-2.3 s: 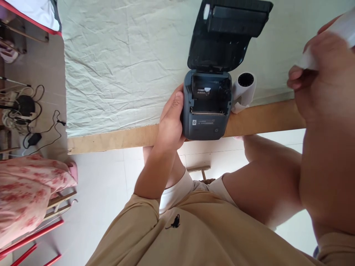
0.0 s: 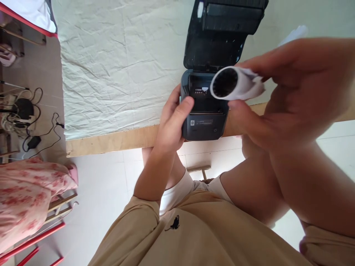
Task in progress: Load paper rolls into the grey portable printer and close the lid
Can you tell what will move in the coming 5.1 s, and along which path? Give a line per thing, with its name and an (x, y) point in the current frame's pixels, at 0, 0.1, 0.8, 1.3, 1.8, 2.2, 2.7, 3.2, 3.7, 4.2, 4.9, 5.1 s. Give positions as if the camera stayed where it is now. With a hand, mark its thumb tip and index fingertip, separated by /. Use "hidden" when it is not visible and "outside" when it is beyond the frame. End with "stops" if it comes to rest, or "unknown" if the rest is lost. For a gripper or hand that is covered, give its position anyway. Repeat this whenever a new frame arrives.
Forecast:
grey portable printer: (204, 106) (203, 107) (206, 104) (209, 103) (209, 102) (208, 98) (212, 99) (212, 102) (214, 101) (208, 104) (205, 105) (205, 105)
white paper roll with wide black core: (236, 83) (221, 85) (209, 104) hidden hidden hidden hidden hidden hidden hidden hidden hidden
left hand: (187, 83)/(198, 86) (194, 87)/(198, 83) (205, 121)/(195, 79) (202, 124)/(189, 76) (201, 97)/(199, 89) (204, 100)/(201, 93) (205, 95)/(203, 92) (207, 94)/(206, 89) (201, 99)/(206, 88) (177, 95)/(199, 92) (172, 95)/(192, 95) (175, 88)/(191, 96)
right hand: (226, 96)/(219, 75) (223, 94)/(214, 83) (236, 100)/(246, 55) (226, 107)/(223, 67) (217, 108)/(214, 66) (213, 102)/(212, 65) (218, 104)/(214, 71) (221, 108)/(218, 70) (221, 111)/(220, 71) (216, 114)/(215, 77) (204, 126)/(212, 67) (205, 128)/(215, 64)

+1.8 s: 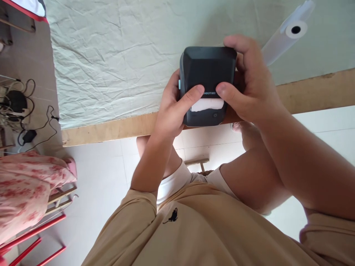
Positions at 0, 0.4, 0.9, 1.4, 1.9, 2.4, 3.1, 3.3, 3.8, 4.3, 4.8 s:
white paper roll with wide black core: hidden hidden hidden hidden hidden hidden hidden hidden (205, 83) (213, 89) outside
left hand: (199, 78)/(197, 74) (202, 81)/(199, 76) (203, 76)/(201, 76) (205, 74)/(204, 73) (199, 78)/(204, 72) (174, 76)/(197, 76) (169, 79)/(190, 80) (173, 71)/(189, 81) (174, 61)/(193, 81) (186, 71)/(198, 77) (188, 68)/(192, 83)
right hand: (215, 90)/(214, 47) (212, 88)/(211, 46) (216, 90)/(213, 53) (220, 90)/(218, 53) (219, 95)/(219, 54) (214, 99)/(214, 60) (202, 111)/(210, 48) (203, 113)/(214, 44) (243, 32)/(259, 41) (228, 89)/(221, 60) (296, 43)/(342, 9)

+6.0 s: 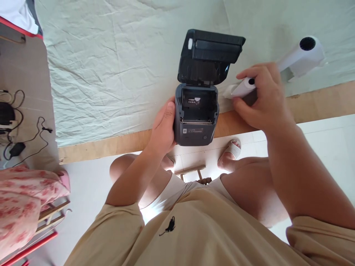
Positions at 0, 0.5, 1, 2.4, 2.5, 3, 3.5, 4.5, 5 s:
white paper roll with narrow core: (242, 88) (244, 83) (204, 100) hidden hidden hidden hidden (202, 110) (245, 76)
left hand: (174, 97)/(181, 104) (171, 94)/(182, 106) (180, 98)/(191, 100) (201, 134)/(186, 85) (199, 134)/(187, 86) (192, 108)/(196, 87) (166, 87)/(187, 101) (158, 87)/(195, 98) (158, 87)/(191, 100)
right hand: (230, 100)/(233, 78) (223, 96)/(231, 73) (209, 100)/(203, 100) (211, 109)/(207, 81) (209, 111)/(204, 84) (206, 112)/(205, 82) (204, 119)/(205, 86) (222, 102)/(217, 65) (224, 92)/(233, 72)

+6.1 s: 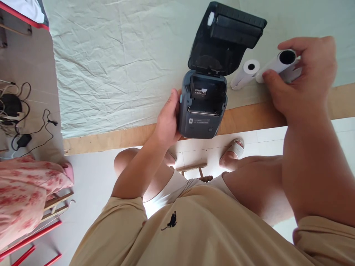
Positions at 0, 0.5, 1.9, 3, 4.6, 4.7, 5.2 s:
white paper roll with wide black core: (278, 64) hidden (204, 107) hidden (331, 32) (329, 42) (300, 56)
left hand: (164, 75)/(199, 87) (194, 92)/(198, 93) (204, 115)/(196, 90) (189, 88)/(198, 87) (183, 84)/(190, 92) (182, 86)/(191, 91) (165, 73)/(192, 87)
right hand: (258, 83)/(271, 47) (249, 83)/(284, 28) (240, 92)/(260, 33) (209, 109)/(215, 72) (351, 19)/(311, 19) (300, 42)/(315, 34) (281, 63)/(322, 33)

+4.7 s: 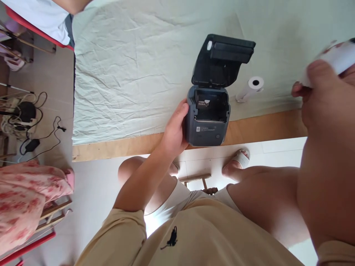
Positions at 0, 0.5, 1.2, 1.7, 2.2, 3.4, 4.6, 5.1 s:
white paper roll with wide black core: (333, 61) (306, 73) stops
white paper roll with narrow core: (251, 89) (251, 89) (263, 85) (212, 104) (213, 117) hidden (223, 106) (257, 84)
left hand: (192, 98)/(200, 102) (178, 86)/(201, 99) (206, 106)/(201, 100) (207, 111)/(203, 100) (212, 128)/(194, 90) (184, 93)/(202, 100) (176, 90)/(204, 101) (176, 86)/(204, 95)
right hand: (303, 60)/(317, 52) (286, 78)/(324, 52) (235, 103)/(255, 75) (222, 104)/(214, 111) (221, 112)/(256, 54) (224, 118)/(223, 87) (221, 108)/(224, 83) (230, 95)/(244, 82)

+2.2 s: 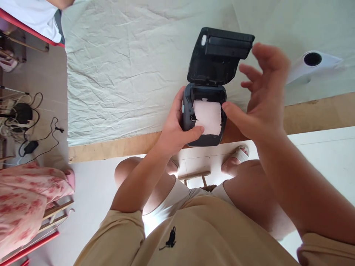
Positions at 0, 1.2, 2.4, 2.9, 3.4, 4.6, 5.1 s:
white paper roll with wide black core: (305, 66) (305, 66) (305, 66) (305, 66) (305, 66) (214, 95) (206, 107)
white paper roll with narrow core: (207, 116) hidden (215, 105) (252, 80) (241, 85) stops
left hand: (207, 128)/(189, 87) (178, 92)/(197, 98) (169, 88)/(199, 99) (169, 84)/(199, 93) (170, 85)/(200, 97) (199, 105)/(200, 99) (187, 96)/(199, 102)
right hand: (216, 110)/(251, 49) (219, 117)/(218, 84) (215, 106)/(218, 80) (226, 93)/(240, 78) (269, 85)/(299, 43) (220, 103)/(211, 103) (226, 106)/(218, 112)

